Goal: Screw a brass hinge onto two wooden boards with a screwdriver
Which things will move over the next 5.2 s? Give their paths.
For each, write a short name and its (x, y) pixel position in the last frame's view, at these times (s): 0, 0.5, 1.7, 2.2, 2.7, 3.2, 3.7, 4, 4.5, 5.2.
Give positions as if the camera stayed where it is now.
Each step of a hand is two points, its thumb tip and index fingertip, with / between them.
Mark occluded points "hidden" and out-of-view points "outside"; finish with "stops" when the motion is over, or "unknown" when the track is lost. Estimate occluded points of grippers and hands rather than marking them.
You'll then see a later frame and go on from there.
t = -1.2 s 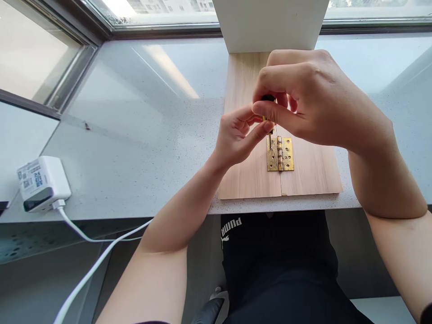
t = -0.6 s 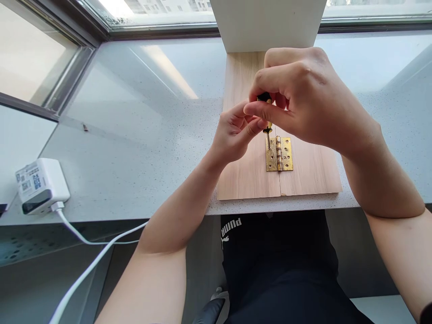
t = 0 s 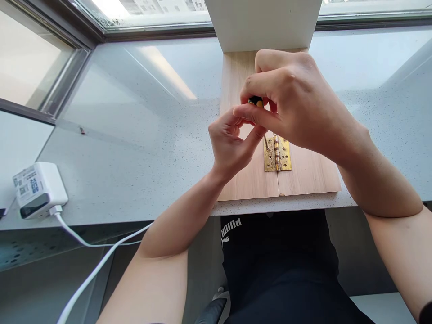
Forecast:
left hand: (274, 134)/(258, 123) (264, 136)/(259, 127) (263, 130)/(261, 126) (274, 125)/(248, 124) (274, 129)/(263, 122) (262, 129)/(262, 117) (274, 133)/(263, 121) (263, 126)/(259, 122) (274, 135)/(259, 123) (276, 138)/(258, 122)
right hand: (225, 103)/(239, 117) (239, 112)/(241, 124) (231, 106)/(245, 123) (229, 112)/(228, 120) (234, 99)/(245, 124) (251, 110)/(251, 121) (250, 109)/(251, 121) (241, 107)/(251, 121) (249, 103)/(256, 124) (246, 112)/(252, 129)

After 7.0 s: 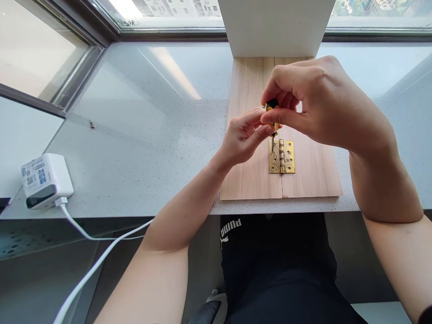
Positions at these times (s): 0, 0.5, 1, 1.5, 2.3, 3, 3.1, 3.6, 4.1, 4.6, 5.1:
black and yellow screwdriver: (273, 121) (269, 124) (274, 123) (270, 122) (265, 124) (295, 98) (292, 100) (292, 102) (296, 105) stops
small metal screw: hidden hidden hidden hidden hidden (261, 121) (260, 121) (257, 122) (280, 152) (280, 159) (277, 161)
left hand: (277, 127)/(278, 127) (280, 128)/(269, 125) (276, 131)/(269, 136) (281, 132)/(265, 127) (272, 121)/(266, 121) (257, 123)/(258, 122) (257, 123)/(257, 124) (257, 122)/(253, 124) (282, 153)/(278, 150) (281, 160)/(276, 161) (277, 163)/(273, 155)
right hand: (264, 112)/(265, 116) (266, 117)/(252, 124) (259, 122)/(271, 128) (266, 118)/(268, 130) (261, 123)/(285, 125) (297, 106)/(319, 99) (294, 107)/(317, 101) (294, 109)/(313, 103) (298, 106)/(314, 105) (299, 109)/(315, 105) (306, 107)/(318, 106)

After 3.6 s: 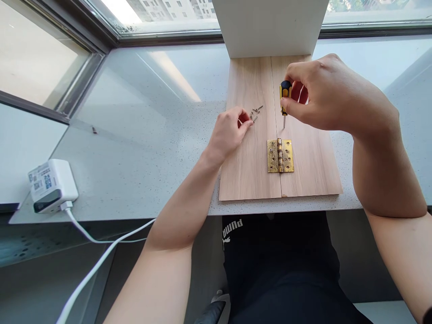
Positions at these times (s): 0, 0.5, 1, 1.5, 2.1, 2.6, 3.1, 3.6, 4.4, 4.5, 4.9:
black and yellow screwdriver: (285, 100) (289, 102) (289, 103) (289, 103) (282, 125) (282, 126) (276, 127) (274, 128) (272, 131) (271, 133) (273, 128)
small metal screw: (253, 121) (275, 151) (276, 159) (273, 160) (273, 160) (273, 161) (274, 161) hidden hidden hidden hidden
left hand: (253, 122)/(249, 124) (277, 152)/(273, 149) (277, 159)/(272, 160) (274, 163)/(269, 154) (273, 161)/(272, 155) (274, 161)/(271, 156) (276, 163)/(273, 155) (285, 142)/(270, 139) (285, 160)/(282, 146) (285, 159)/(283, 148) (281, 156)/(276, 140)
right hand: (287, 107)/(305, 100) (291, 104)/(306, 102) (293, 107)/(307, 102) (297, 105)/(309, 103) (293, 134)/(305, 129) (293, 136)/(304, 133) (287, 124)/(272, 131) (277, 126)/(273, 135) (260, 124)/(257, 121) (267, 116)/(260, 129) (257, 123)/(262, 119)

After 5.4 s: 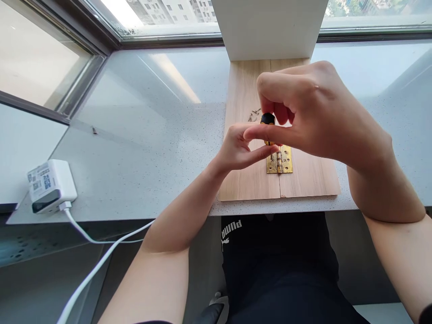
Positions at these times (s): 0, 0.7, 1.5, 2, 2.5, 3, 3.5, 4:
right hand: (245, 128)/(264, 123) (246, 129)/(260, 120) (264, 125)/(261, 135) (258, 127)/(250, 125) (244, 133)/(263, 127) (247, 131)/(264, 132) (259, 123)/(260, 132) (256, 130)/(261, 132)

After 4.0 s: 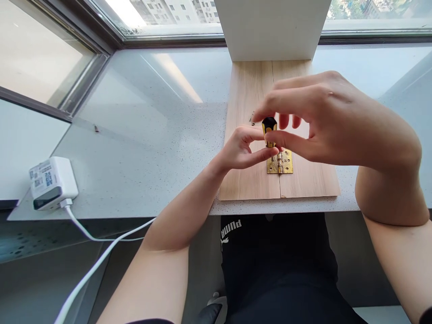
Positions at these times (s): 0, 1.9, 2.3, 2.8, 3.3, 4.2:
black and yellow screwdriver: (270, 135) (259, 134) (265, 139) (274, 138) (274, 137) (270, 139)
right hand: (260, 130)/(264, 132) (247, 137)/(264, 129) (268, 127)/(257, 139) (261, 137)/(264, 137) (251, 131)/(269, 135) (258, 136)/(258, 135)

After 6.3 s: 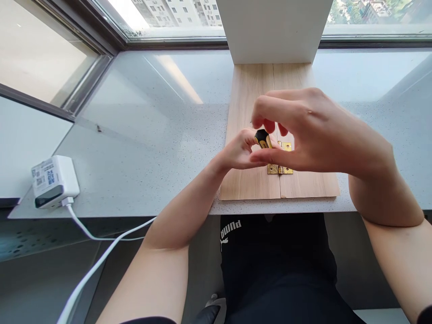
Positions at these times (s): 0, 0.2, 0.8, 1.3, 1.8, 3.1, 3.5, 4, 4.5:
right hand: (253, 147)/(258, 141) (269, 139)/(254, 155) (253, 143)/(263, 141) (262, 140)/(262, 149) (268, 140)/(254, 146) (265, 141)/(262, 154) (256, 142)/(275, 143) (265, 144)/(263, 149) (261, 144)/(273, 149)

